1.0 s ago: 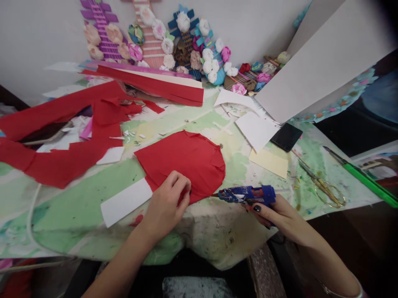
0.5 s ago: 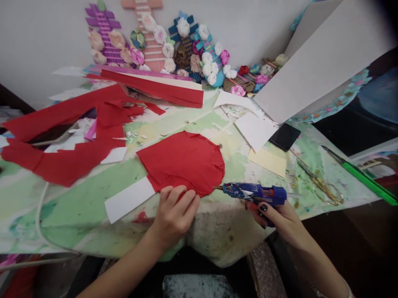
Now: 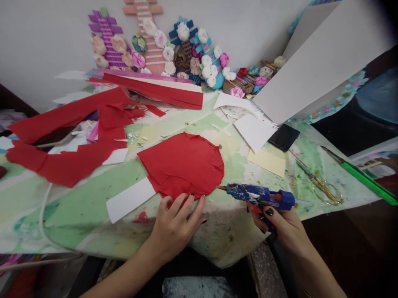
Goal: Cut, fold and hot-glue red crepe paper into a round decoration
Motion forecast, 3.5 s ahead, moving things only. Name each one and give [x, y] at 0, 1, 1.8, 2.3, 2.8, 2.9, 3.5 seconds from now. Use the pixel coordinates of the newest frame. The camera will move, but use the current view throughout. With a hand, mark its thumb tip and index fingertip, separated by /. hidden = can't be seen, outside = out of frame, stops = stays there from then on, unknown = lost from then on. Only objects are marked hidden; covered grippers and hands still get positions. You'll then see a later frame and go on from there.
red crepe paper round fan with white handle: [184, 166] [184, 168] [184, 165] [184, 163] [174, 164] stops
blue hot glue gun: [266, 198] [290, 200] [253, 174] [242, 169] [201, 165] [195, 169] [189, 180]
left hand: [203, 214]/[205, 200] [185, 209]/[183, 193] [181, 186]/[181, 192] [182, 182]/[182, 186] [174, 210]/[177, 209] [174, 210]/[177, 209] [176, 216]/[180, 221]
right hand: [263, 205]/[251, 210] [289, 207]/[270, 205] [243, 183]/[238, 184] [233, 176]/[230, 178] [201, 178]/[192, 172] [196, 182]/[189, 176] [187, 191]/[198, 184]

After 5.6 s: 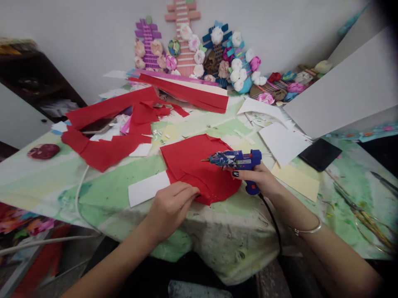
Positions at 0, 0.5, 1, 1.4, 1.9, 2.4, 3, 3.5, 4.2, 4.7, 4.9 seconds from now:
left hand: [196, 192]/[202, 193] [201, 198]/[206, 189] [221, 222]/[208, 195] [178, 212]/[186, 199] [191, 216]/[190, 192] [216, 214]/[206, 197] [208, 194]/[206, 200] [208, 192]/[206, 199] [202, 193]/[206, 197] [220, 227]/[221, 207] [219, 226]/[221, 207]

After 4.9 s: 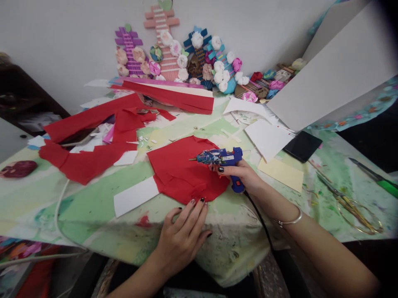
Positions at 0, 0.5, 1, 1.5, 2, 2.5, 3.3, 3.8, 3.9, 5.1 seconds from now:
red crepe paper round fan with white handle: [185, 169] [186, 169] [186, 169] [186, 169] [186, 169] [185, 169] [187, 169] [189, 168] [188, 168] [172, 112]
blue hot glue gun: [223, 159] [223, 159] [223, 159] [222, 159] [223, 159] [222, 159] [225, 157] [229, 154] [230, 153] [282, 137]
left hand: [208, 228]/[209, 208] [203, 226]/[206, 208] [201, 227]/[204, 209] [208, 225]/[204, 203] [208, 223]/[207, 205] [209, 222]/[208, 203] [186, 193]/[189, 183] [195, 184]/[199, 186] [194, 182]/[197, 184] [137, 134]/[135, 135]
right hand: [219, 171]/[214, 161] [219, 171]/[214, 161] [219, 171]/[214, 162] [219, 170]/[214, 163] [219, 171]/[214, 164] [219, 170]/[214, 162] [220, 169]/[216, 161] [224, 164]/[221, 157] [225, 163]/[222, 157] [272, 137]/[269, 136]

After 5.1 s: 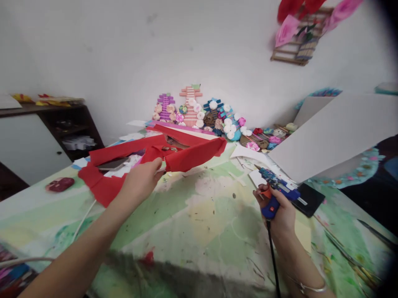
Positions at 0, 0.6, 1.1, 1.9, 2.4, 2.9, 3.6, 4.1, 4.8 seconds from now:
red crepe paper round fan with white handle: [192, 156] [206, 180] [201, 173] [213, 154] [212, 159] [213, 157] [215, 161] [217, 165] [200, 148]
blue hot glue gun: [278, 190] [272, 192] [246, 191] [236, 207] stops
left hand: [163, 170]/[161, 170] [189, 193]/[185, 184] [193, 186]/[191, 180] [200, 180]/[198, 161] [200, 182]/[197, 164] [200, 183]/[197, 163] [198, 189]/[197, 166] [198, 190]/[199, 172] [193, 179]/[189, 164]
right hand: [271, 188]/[269, 186] [258, 189]/[262, 190] [246, 201]/[249, 199] [260, 201]/[257, 196] unknown

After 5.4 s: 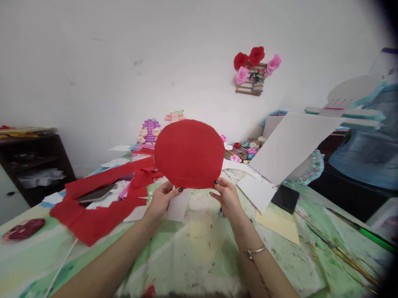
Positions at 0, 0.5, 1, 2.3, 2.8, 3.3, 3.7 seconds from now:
red crepe paper round fan with white handle: [188, 156] [179, 246] [177, 261] [174, 275] [172, 279] [174, 283] [173, 283]
gold-handled scissors: [341, 254] [341, 254] [341, 254] [352, 261] [331, 236] [311, 211] [237, 209]
left hand: [183, 189]/[181, 180] [177, 193]/[172, 189] [178, 200]/[180, 194] [202, 214]/[200, 215] [193, 212]/[184, 213] [195, 207]/[191, 206] [197, 210]/[193, 208]
right hand: [212, 181]/[214, 180] [212, 189]/[207, 185] [211, 222]/[206, 217] [359, 261]/[361, 264] unknown

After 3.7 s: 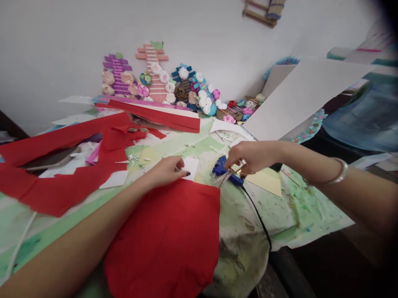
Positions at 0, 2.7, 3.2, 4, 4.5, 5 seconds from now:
gold-handled scissors: [231, 171] [197, 178] [199, 177] [204, 178] stops
right hand: [244, 173]/[229, 175] [205, 179]/[202, 178] [207, 177]/[201, 179] [213, 175]/[208, 180] [212, 184]/[203, 188] [216, 178]/[207, 189]

